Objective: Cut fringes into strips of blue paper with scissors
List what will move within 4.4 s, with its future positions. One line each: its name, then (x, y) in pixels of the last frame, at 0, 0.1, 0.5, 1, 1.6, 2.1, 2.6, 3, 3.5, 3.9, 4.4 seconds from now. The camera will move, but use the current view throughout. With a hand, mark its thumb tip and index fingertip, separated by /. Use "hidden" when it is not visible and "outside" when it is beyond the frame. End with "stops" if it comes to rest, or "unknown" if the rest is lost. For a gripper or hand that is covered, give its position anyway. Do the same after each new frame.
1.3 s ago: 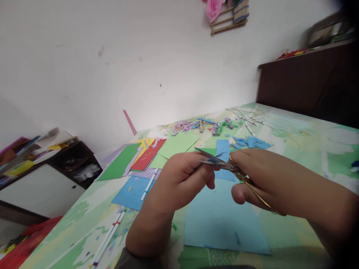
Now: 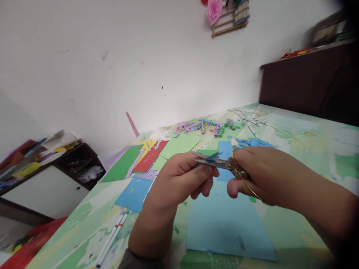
fringed blue paper strip: (211, 158) (211, 158) (212, 157) (217, 163) (217, 162) (215, 159) (211, 161) (212, 159) (211, 153) stops
left hand: (210, 165)/(215, 176) (211, 165)/(215, 178) (210, 167)/(213, 188) (216, 169)/(218, 190) (215, 167)/(218, 188) (214, 167)/(215, 184) (213, 167)/(214, 178) (213, 167)/(217, 180) (212, 162)/(218, 172) (212, 164)/(216, 179) (211, 162)/(216, 179)
right hand: (217, 188)/(241, 176) (219, 193)/(240, 175) (219, 189)/(236, 174) (221, 195)/(239, 176) (221, 196)/(236, 175) (213, 185)/(232, 173) (210, 183)/(229, 171) (213, 190)/(228, 169) (216, 184)/(233, 168) (218, 186)/(233, 174) (218, 185)/(230, 177)

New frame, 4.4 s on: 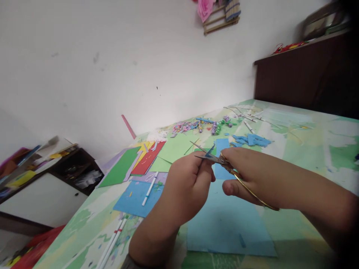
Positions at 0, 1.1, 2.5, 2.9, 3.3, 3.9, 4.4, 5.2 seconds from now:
fringed blue paper strip: (208, 153) (203, 162) (208, 149) (210, 149) (209, 151) (206, 153) (200, 147) (205, 152)
left hand: (207, 162)/(213, 179) (207, 170)/(206, 181) (210, 156)/(213, 165) (211, 156)/(213, 175) (208, 157)/(209, 177) (206, 159)/(210, 173) (201, 155)/(205, 173) (207, 160)/(212, 174)
right hand: (214, 185)/(227, 176) (207, 187)/(225, 171) (218, 180)/(235, 167) (217, 184)/(235, 171) (217, 180)/(238, 175) (214, 183)/(236, 176) (213, 184)/(233, 176) (209, 185)/(235, 178)

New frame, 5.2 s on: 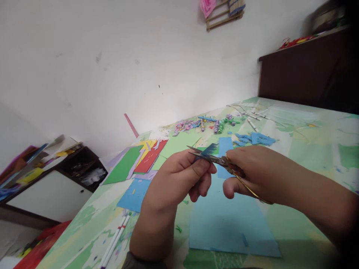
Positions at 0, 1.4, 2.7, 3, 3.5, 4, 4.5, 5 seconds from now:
left hand: (209, 159)/(214, 173) (211, 158)/(213, 172) (211, 156)/(214, 173) (210, 157)/(212, 175) (207, 160)/(211, 171) (207, 164)/(212, 174) (205, 165)/(209, 184) (204, 164)/(208, 177)
right hand: (212, 184)/(238, 177) (216, 182)/(246, 176) (218, 187)/(238, 175) (218, 184)/(239, 175) (214, 183)/(235, 175) (217, 190)/(236, 173) (213, 187)/(231, 179) (209, 190)/(228, 178)

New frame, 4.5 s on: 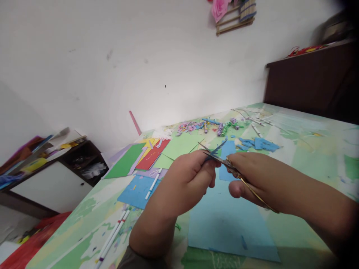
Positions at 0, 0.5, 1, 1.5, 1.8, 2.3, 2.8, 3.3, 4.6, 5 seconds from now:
fringed blue paper strip: (215, 150) (213, 153) (213, 150) (210, 145) (217, 148) (219, 152) (219, 158) (216, 150) (216, 152) (215, 145)
left hand: (211, 164)/(215, 182) (211, 162)/(215, 175) (214, 163)/(217, 165) (213, 156)/(218, 166) (216, 160)/(218, 176) (215, 163)/(220, 178) (216, 169)/(218, 181) (211, 161)/(211, 182) (211, 164)/(216, 173) (210, 155)/(213, 169)
right hand: (217, 186)/(235, 180) (213, 189)/(231, 178) (216, 182)/(239, 173) (221, 183)/(239, 176) (222, 183)/(240, 178) (221, 185)/(241, 181) (219, 185)/(239, 177) (222, 183)/(238, 180) (216, 184)/(235, 178) (218, 179)/(237, 176)

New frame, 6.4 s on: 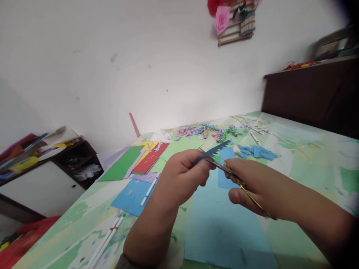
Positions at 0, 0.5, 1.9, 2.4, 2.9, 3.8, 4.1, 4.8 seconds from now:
left hand: (210, 162)/(209, 178) (210, 164)/(214, 174) (206, 160)/(211, 171) (206, 160)/(207, 176) (209, 162)/(210, 175) (211, 161)/(211, 179) (212, 166)/(212, 179) (213, 162)/(213, 171)
right hand: (218, 192)/(229, 185) (217, 185)/(228, 185) (216, 184)/(232, 182) (218, 186)/(231, 184) (210, 187)/(230, 185) (213, 186)/(232, 184) (210, 188)/(231, 187) (224, 192)/(228, 186)

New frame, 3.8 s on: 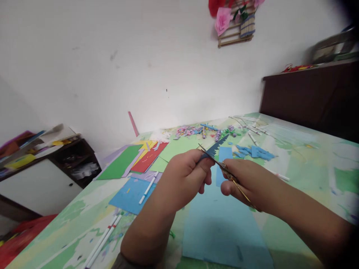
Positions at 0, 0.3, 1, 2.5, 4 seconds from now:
left hand: (210, 160)/(209, 178) (210, 164)/(210, 178) (212, 161)/(212, 170) (209, 159)/(210, 168) (207, 161)/(208, 171)
right hand: (211, 184)/(230, 183) (209, 187)/(229, 186) (222, 190)/(226, 185) (220, 181)/(222, 184) (215, 181)/(220, 186)

